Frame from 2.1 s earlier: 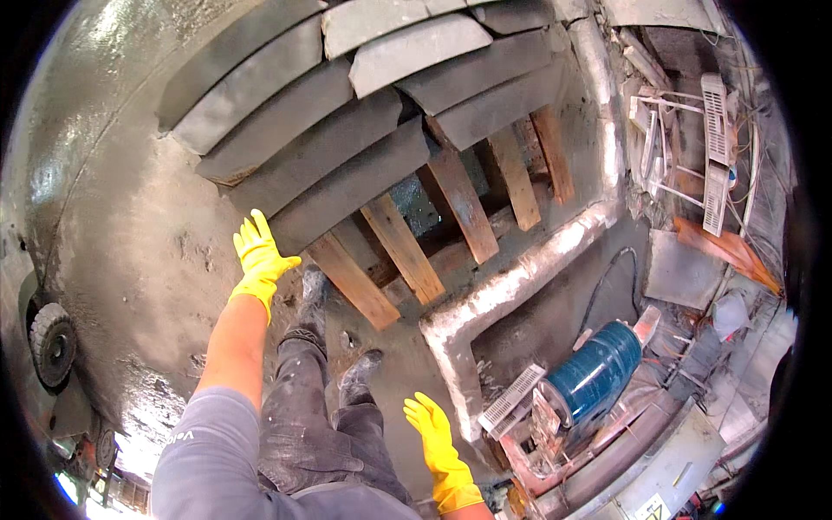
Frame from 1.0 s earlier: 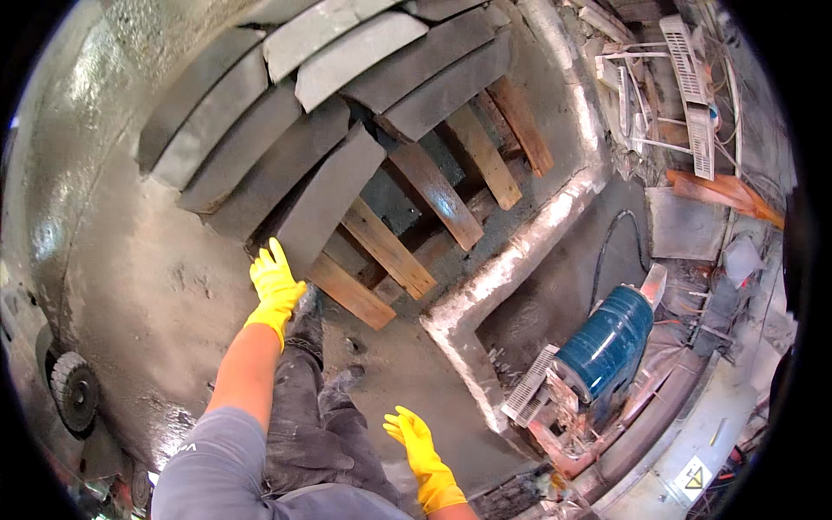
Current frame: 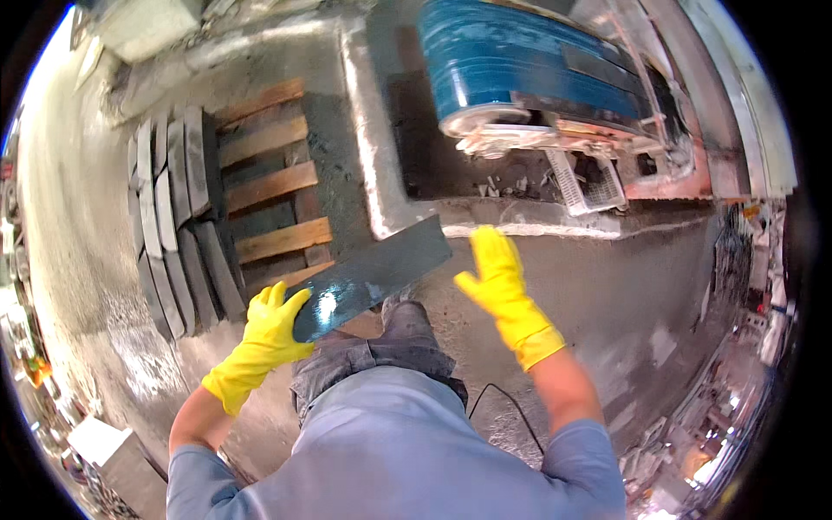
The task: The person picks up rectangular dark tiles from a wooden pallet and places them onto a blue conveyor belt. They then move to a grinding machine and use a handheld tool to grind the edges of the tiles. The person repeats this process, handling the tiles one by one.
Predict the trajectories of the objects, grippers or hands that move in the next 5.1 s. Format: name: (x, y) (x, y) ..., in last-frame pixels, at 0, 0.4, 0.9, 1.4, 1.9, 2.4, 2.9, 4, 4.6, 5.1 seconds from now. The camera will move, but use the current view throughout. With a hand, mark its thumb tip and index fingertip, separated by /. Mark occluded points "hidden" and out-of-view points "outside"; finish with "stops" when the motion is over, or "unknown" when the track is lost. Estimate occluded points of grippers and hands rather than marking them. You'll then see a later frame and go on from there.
dark rectangular stone tile: (370, 276) (502, 245) (536, 121) (457, 103) (525, 29) (569, 37) (567, 37) (562, 29) stops
left hand: (309, 343)/(308, 293) (440, 261)/(501, 204) (441, 197)/(447, 105) (368, 141)/(393, 87) (484, 44)/(498, 12) (541, 51)/(548, 26) (535, 49)/(546, 33) (498, 98)/(505, 74) (317, 332)/(298, 339) (297, 338)/(287, 345)
right hand: (463, 277)/(477, 234) (490, 256)/(496, 222) (491, 145)/(480, 134) (610, 189)/(598, 180) (571, 129)/(579, 153) (564, 137)/(573, 156) (562, 137)/(573, 156) (567, 133)/(578, 155) (569, 139)/(577, 130) (465, 254)/(468, 254)

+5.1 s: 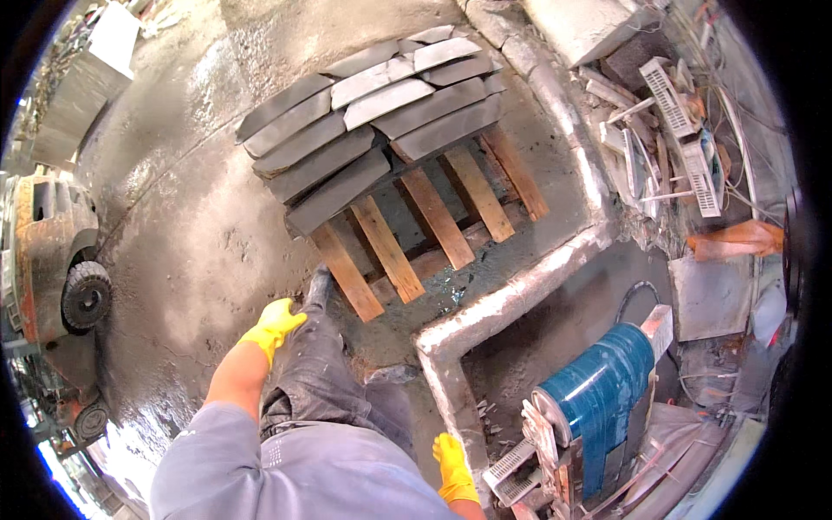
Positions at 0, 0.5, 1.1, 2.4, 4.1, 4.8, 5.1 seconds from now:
dark rectangular stone tile: (341, 190) (341, 190) (354, 193) (495, 491) (593, 479) stops
left hand: (304, 320)/(288, 302) (362, 205)/(354, 182) (334, 227)/(332, 185) (520, 483)/(480, 507) (577, 467)/(600, 461) (623, 437)/(642, 426) (619, 443)/(636, 432)
right hand: (441, 436)/(440, 435) (369, 369)/(373, 368) (356, 382)/(357, 384) (511, 487)/(515, 474) (589, 508)/(588, 507) stops

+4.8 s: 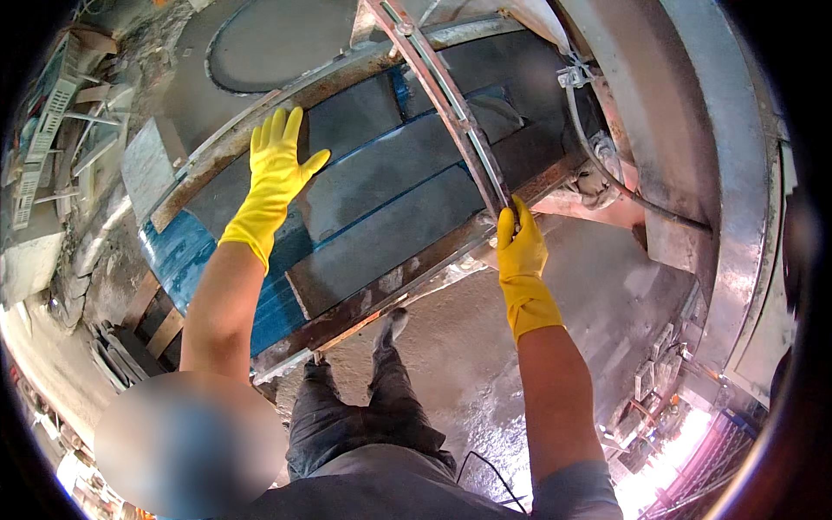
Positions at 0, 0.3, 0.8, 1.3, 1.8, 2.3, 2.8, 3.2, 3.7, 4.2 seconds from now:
dark rectangular stone tile: (302, 143) (311, 139) (299, 154) (291, 157) stops
left hand: (325, 155)/(300, 111) (340, 159)/(320, 116) (339, 157)/(322, 115) (197, 370)/(184, 378) (396, 441)/(394, 443) (426, 450)/(431, 447) (357, 461)/(359, 459) (288, 474)/(287, 473) (242, 441)/(234, 442) (234, 421)/(216, 426)
right hand: (505, 212)/(517, 198) (505, 214)/(516, 200) (507, 211)/(517, 198) (513, 197)/(523, 187) (375, 230)/(381, 190) (236, 426)/(211, 426) (253, 333)/(223, 315) (265, 334)/(230, 314) (240, 394)/(238, 378) (292, 465)/(298, 454)

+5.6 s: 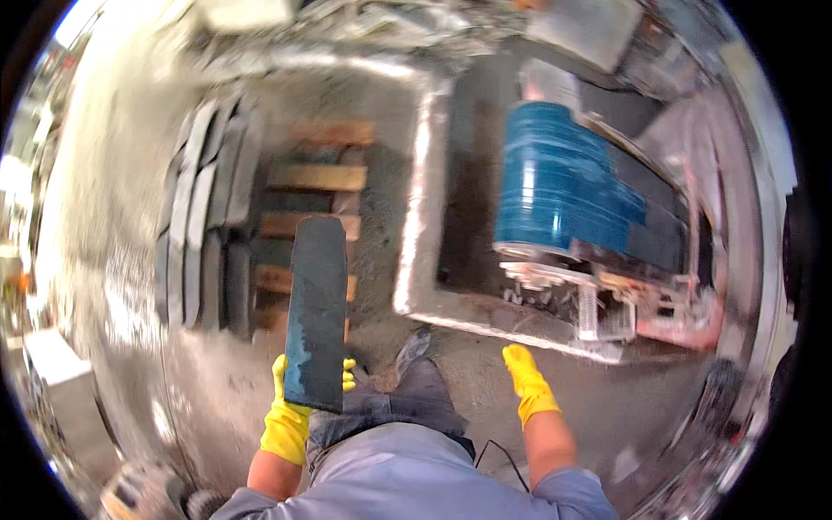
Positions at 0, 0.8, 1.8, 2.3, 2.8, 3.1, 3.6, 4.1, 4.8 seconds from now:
dark stone tile with tapered end: (317, 312) (603, 200) (613, 199) (617, 197) stops
left hand: (277, 353)/(335, 346) (559, 215)/(573, 182) (568, 209)/(586, 183) (577, 208)/(595, 181) (614, 186)/(623, 161) (614, 186)/(623, 165) (614, 187)/(623, 164) (630, 196)/(638, 169) (635, 195)/(641, 172)
right hand: (505, 349)/(508, 347) (608, 276)/(606, 294) stops

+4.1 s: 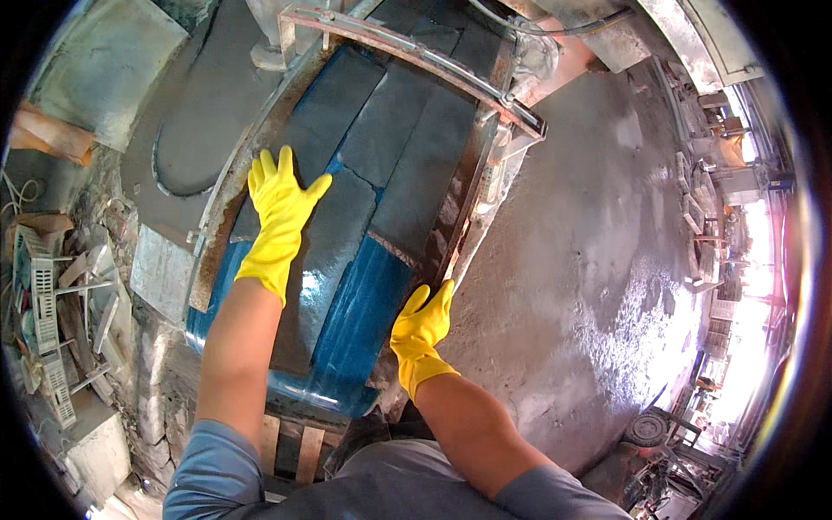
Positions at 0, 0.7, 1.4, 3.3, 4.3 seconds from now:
dark rectangular stone tile: (312, 130) (313, 135) (305, 154) stops
left hand: (325, 179)/(286, 146) (326, 162)/(294, 135) (323, 349)/(276, 309) (464, 489)/(465, 489) (360, 491)/(347, 502)
right hand: (426, 288)/(455, 281) (427, 288)/(453, 281) (431, 284)/(457, 278) (457, 365)/(460, 355) (412, 494)/(414, 483)

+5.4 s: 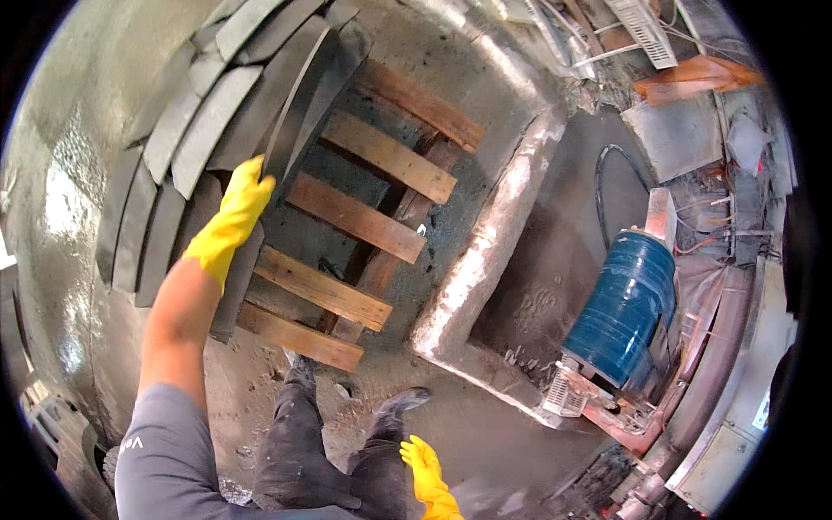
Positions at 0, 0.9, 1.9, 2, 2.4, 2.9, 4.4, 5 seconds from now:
long dark stone tile with rounded end: (296, 110) (619, 434) (636, 389) (647, 394) (672, 384) (643, 391) (636, 373) (637, 373)
left hand: (267, 177)/(269, 158) (551, 498)/(553, 470) (617, 335)/(603, 330) (627, 315)/(612, 313) (671, 280)/(643, 291) (578, 397)/(608, 348) (613, 333)/(598, 321) (612, 334)/(599, 323)
right hand: (410, 446)/(411, 436) (597, 403)/(595, 399) (631, 402)/(624, 394) (643, 398)/(633, 394) (645, 388)/(649, 387) (610, 393)/(625, 382) (620, 392)/(623, 397) (620, 389)/(625, 394)

